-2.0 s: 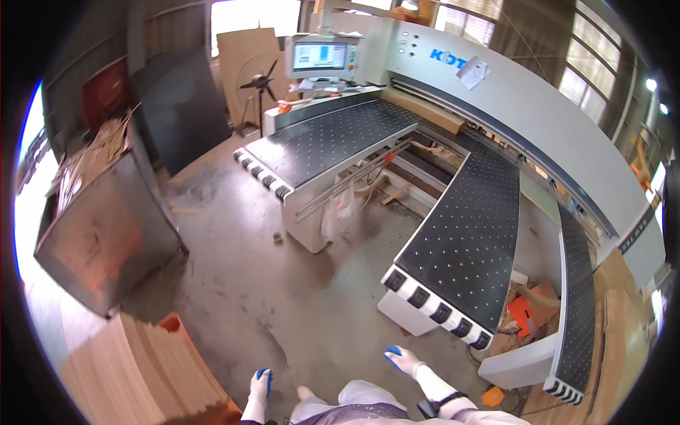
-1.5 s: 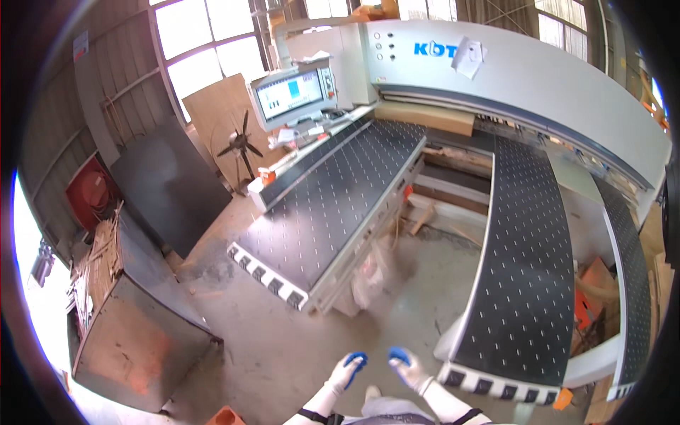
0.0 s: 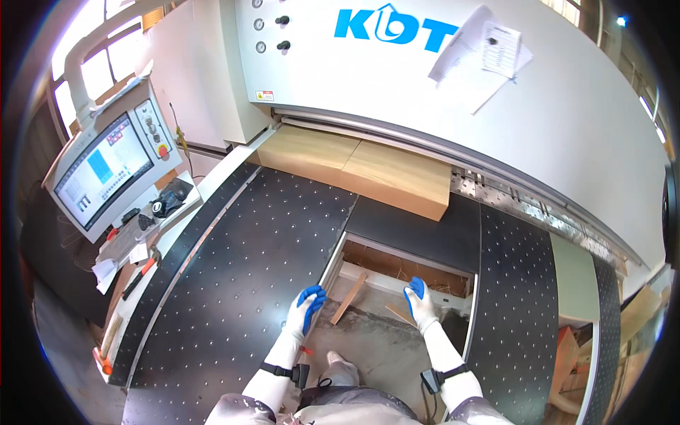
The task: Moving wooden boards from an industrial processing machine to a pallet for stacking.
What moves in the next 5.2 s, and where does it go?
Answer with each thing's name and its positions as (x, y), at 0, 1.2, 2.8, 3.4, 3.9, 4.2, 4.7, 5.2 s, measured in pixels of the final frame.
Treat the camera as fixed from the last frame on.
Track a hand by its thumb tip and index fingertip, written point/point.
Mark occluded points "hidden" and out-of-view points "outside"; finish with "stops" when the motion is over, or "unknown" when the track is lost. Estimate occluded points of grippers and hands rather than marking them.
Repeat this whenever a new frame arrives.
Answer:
stack of light wooden boards: (398, 177) (394, 179) (267, 275) (215, 293) (215, 293) (198, 301) (216, 296) (214, 294)
single light wooden board: hidden hidden (372, 243) (367, 249) (385, 231) (308, 254) (221, 290) (218, 289)
left hand: (312, 295)/(317, 289) (355, 187)/(340, 195) (197, 295)/(199, 292) (207, 367)/(203, 358) (221, 363)/(213, 356) (222, 360)/(217, 351) (222, 347)/(210, 348) (237, 365)/(218, 358)
right hand: (407, 287)/(411, 277) (453, 205)/(449, 207) (324, 339)/(323, 330) (416, 270)/(429, 270) (442, 253)/(435, 250) (379, 276)/(370, 270) (268, 320)/(273, 317) (277, 238)/(272, 242)

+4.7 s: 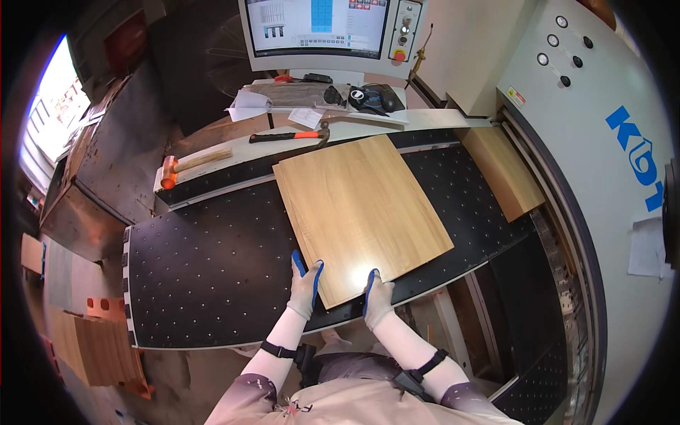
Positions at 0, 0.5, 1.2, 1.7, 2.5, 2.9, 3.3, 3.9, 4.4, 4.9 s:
stack of light wooden boards: (359, 219) (363, 217) (333, 271) (337, 297) (306, 358) (218, 381) (145, 377) (111, 401) outside hidden
single light wooden board: (361, 215) (363, 212) (337, 267) (337, 296) (307, 356) (218, 381) (143, 379) (109, 405) hidden hidden
left hand: (319, 262)/(300, 250) (323, 292)/(305, 267) (270, 356)/(259, 348) (322, 363)/(316, 354) (306, 406)/(301, 400) (218, 422)/(215, 410) (156, 417)/(157, 410) outside unknown
right hand: (375, 272)/(378, 273) (446, 219)/(436, 216) (435, 221)/(434, 203) (352, 215)/(351, 225) (316, 262)/(317, 278) (220, 299)/(230, 307) (124, 319)/(133, 322) (78, 360)/(86, 363) unknown

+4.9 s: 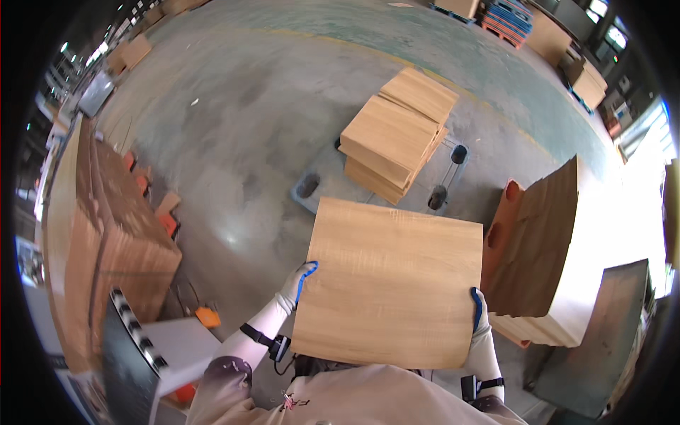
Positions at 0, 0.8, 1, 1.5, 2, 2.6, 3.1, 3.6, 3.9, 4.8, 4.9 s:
stack of light wooden boards: (389, 285) (339, 229) (338, 227) (350, 211) (356, 223) (353, 213) (356, 211) hidden hidden hidden hidden
single light wooden board: (389, 285) (339, 229) (338, 227) (350, 211) (356, 223) (353, 213) (356, 211) hidden hidden hidden hidden
left hand: (310, 267)/(319, 266) (296, 211)/(300, 214) (299, 210)/(302, 214) (317, 194)/(320, 198) (302, 216)/(309, 223) (297, 207)/(310, 214) (316, 187)/(314, 195) (455, 284)/(449, 285) (473, 381)/(472, 381) outside outside
right hand: (475, 290)/(461, 284) (383, 265)/(377, 266) (377, 261)/(373, 263) (385, 235)/(380, 237) (381, 276)/(374, 284) (381, 268)/(372, 257) (347, 343)/(338, 339) (388, 388)/(378, 389) (378, 403)/(367, 400) outside outside

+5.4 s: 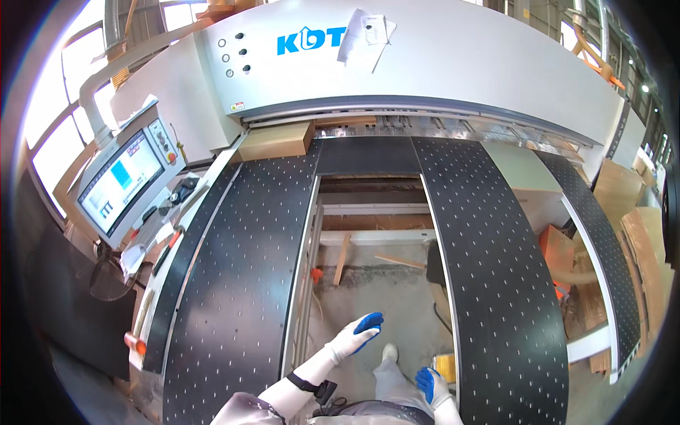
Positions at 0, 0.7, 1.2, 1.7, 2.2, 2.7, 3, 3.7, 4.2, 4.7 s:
stack of light wooden boards: (274, 141) (274, 141) (274, 134) (278, 132) (281, 146) (265, 202) (249, 234) (291, 315) (326, 353) outside
left hand: (377, 330)/(379, 316) (281, 234)/(272, 237) (279, 224)/(270, 231) (285, 183)/(276, 191) (263, 186)/(258, 192) (249, 243)/(238, 265) (252, 281)/(241, 291) (360, 352)/(352, 352) (389, 356)/(383, 360) outside
right hand: (429, 369)/(423, 368) (346, 175)/(343, 178) (310, 139)/(309, 143) (309, 165)/(310, 163) (324, 152)/(319, 156) (314, 178)/(313, 177) (266, 185)/(266, 192) (253, 279)/(250, 287) (254, 313)/(262, 323) (237, 389)/(246, 394)

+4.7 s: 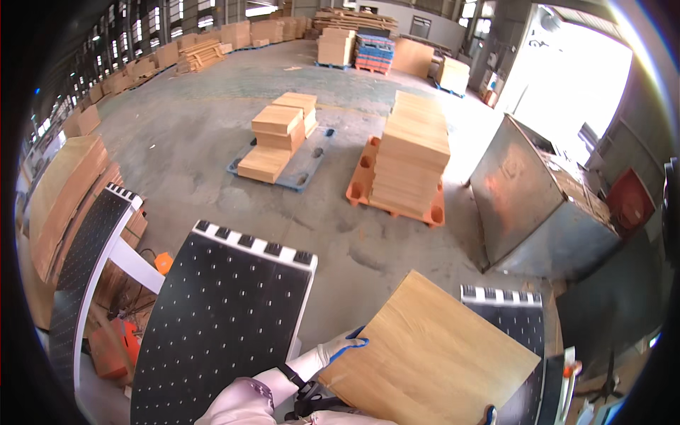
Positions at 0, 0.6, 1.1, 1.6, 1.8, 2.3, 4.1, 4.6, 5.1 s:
stack of light wooden boards: (430, 356) (403, 213) (364, 160) (310, 134) (289, 130) (264, 129) (265, 168) (269, 153) (269, 153)
left hand: (365, 340)/(369, 323) (364, 213)/(364, 207) (333, 159)/(329, 160) (275, 151)/(273, 154) (253, 144)/(254, 148) (234, 136)/(236, 141) (230, 164)/(232, 172) (246, 133)/(251, 136) (252, 128)/(254, 131)
right hand: (495, 407)/(484, 401) (486, 240)/(477, 245) (426, 159)/(424, 170) (354, 122)/(348, 129) (332, 119)/(327, 125) (298, 128)/(294, 135) (291, 176)/(287, 181) (300, 140)/(302, 140) (304, 136)/(305, 138)

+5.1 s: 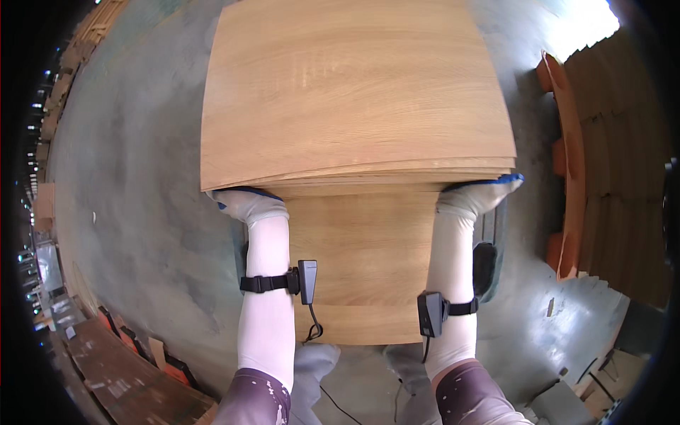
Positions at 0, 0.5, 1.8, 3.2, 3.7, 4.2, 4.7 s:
left hand: (207, 178)/(219, 161) (235, 286)/(247, 281) (581, 424)/(581, 421) outside outside unknown
right hand: (523, 177)/(504, 155) (485, 367)/(479, 369) unknown

